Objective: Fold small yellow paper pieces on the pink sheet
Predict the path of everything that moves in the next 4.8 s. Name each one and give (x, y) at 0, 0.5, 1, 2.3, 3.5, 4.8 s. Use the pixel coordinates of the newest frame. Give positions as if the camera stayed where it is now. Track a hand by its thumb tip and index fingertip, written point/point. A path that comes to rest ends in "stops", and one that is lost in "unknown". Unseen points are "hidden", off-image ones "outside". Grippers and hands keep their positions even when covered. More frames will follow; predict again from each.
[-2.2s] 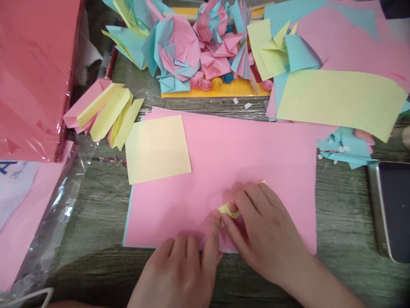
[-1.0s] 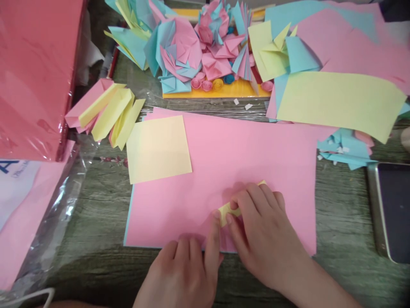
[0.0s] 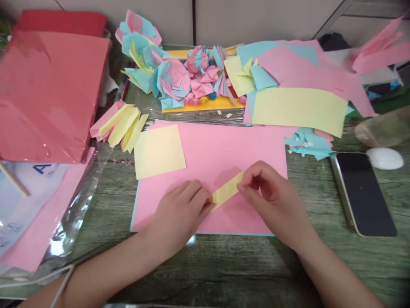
folded yellow paper strip: (228, 190) (227, 184) (233, 179) (213, 193) (208, 187) (208, 186)
left hand: (211, 203)/(208, 203) (214, 200)/(207, 200) (217, 202)/(208, 190) (206, 215)/(215, 198) (207, 221)/(223, 204) (216, 225)/(223, 203)
right hand: (242, 184)/(244, 187) (244, 183)/(255, 158) (218, 200)/(220, 202) (236, 201)/(233, 203) (234, 194)/(234, 194) (234, 191)/(234, 191)

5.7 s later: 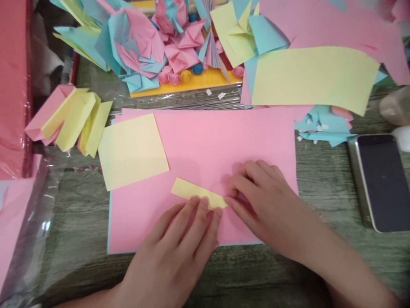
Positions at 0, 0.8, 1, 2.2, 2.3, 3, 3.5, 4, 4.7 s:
folded yellow paper strip: (199, 192) (199, 192) (199, 193) (201, 194) (201, 194) (212, 190) (215, 206) (215, 192) (208, 193)
left hand: (205, 243)/(220, 215) (213, 241)/(222, 211) (216, 241)/(223, 212) (217, 248)/(215, 216) (214, 246)/(217, 216) (218, 249)/(222, 219) (208, 247)/(206, 229) (207, 227)/(213, 198) (199, 222)/(212, 208)
right hand: (230, 195)/(232, 196) (231, 196)/(234, 197) (230, 196)/(233, 196) (240, 197)/(240, 203) (240, 197)/(240, 203) (247, 181)/(241, 181) (230, 189)/(221, 176) (228, 189)/(222, 187) (238, 210)/(219, 214)

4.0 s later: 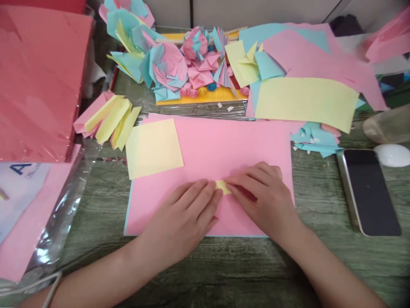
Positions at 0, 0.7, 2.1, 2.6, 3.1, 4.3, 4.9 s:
left hand: (213, 217)/(220, 192) (208, 210)/(219, 199) (205, 205)/(216, 200) (202, 229)/(221, 212) (202, 239)/(224, 213) stops
right hand: (233, 184)/(227, 183) (241, 202)/(225, 204) (227, 204)/(227, 205) (223, 201)/(228, 200) stops

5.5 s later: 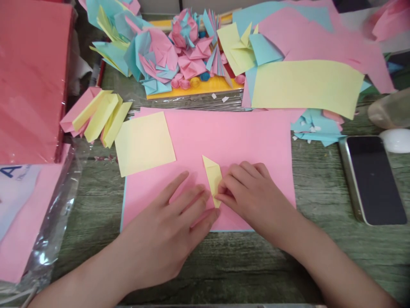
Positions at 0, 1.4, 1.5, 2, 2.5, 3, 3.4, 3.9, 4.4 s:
left hand: (199, 238)/(220, 212) (200, 240)/(219, 211) (200, 237)/(219, 210) (205, 249)/(218, 213) (214, 227)/(219, 213) (211, 216)/(215, 202) (206, 215)/(215, 202) (198, 204)/(209, 197) (195, 199)/(205, 189)
right hand: (217, 194)/(226, 194) (224, 200)/(228, 196) (224, 200)/(228, 196) (227, 196)/(234, 195) (236, 179)/(233, 179) (239, 173)/(219, 160) (236, 181)/(223, 179) (241, 178)/(232, 178) (244, 179)/(233, 176)

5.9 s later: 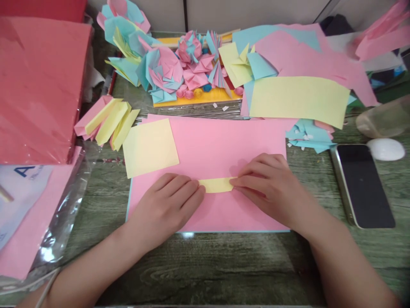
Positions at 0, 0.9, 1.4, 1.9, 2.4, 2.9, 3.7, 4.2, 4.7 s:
left hand: (196, 198)/(203, 191) (195, 197)/(204, 189) (194, 196)/(201, 192) (197, 189)/(201, 185) (198, 186)/(198, 183) (198, 183)/(198, 182) (199, 181)/(196, 183) (198, 181)/(193, 184) (196, 179)/(196, 180)
right hand: (240, 185)/(233, 186) (240, 186)/(234, 187) (238, 183)/(235, 182) (238, 182)/(236, 185) (238, 179)/(236, 181) stops

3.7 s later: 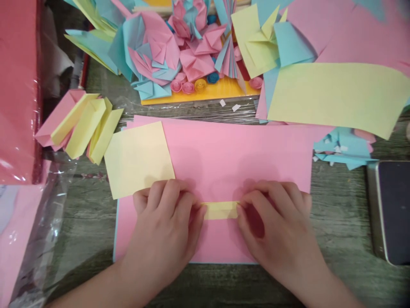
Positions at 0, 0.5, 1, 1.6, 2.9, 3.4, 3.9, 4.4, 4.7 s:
left hand: (200, 207)/(196, 207) (198, 206)/(192, 209) (196, 202)/(196, 202) (202, 215)/(222, 209) (208, 243)/(224, 214) (206, 247)/(220, 216) (216, 243)/(232, 215) (227, 249)/(231, 213) (228, 250)/(233, 212)
right hand: (243, 206)/(244, 206) (243, 207)/(243, 205) (243, 207)/(245, 203) (244, 207)/(244, 199) (249, 207)/(246, 208) (249, 207)/(249, 210) (252, 208)/(248, 209) (245, 207)/(244, 208) (243, 207)/(244, 207)

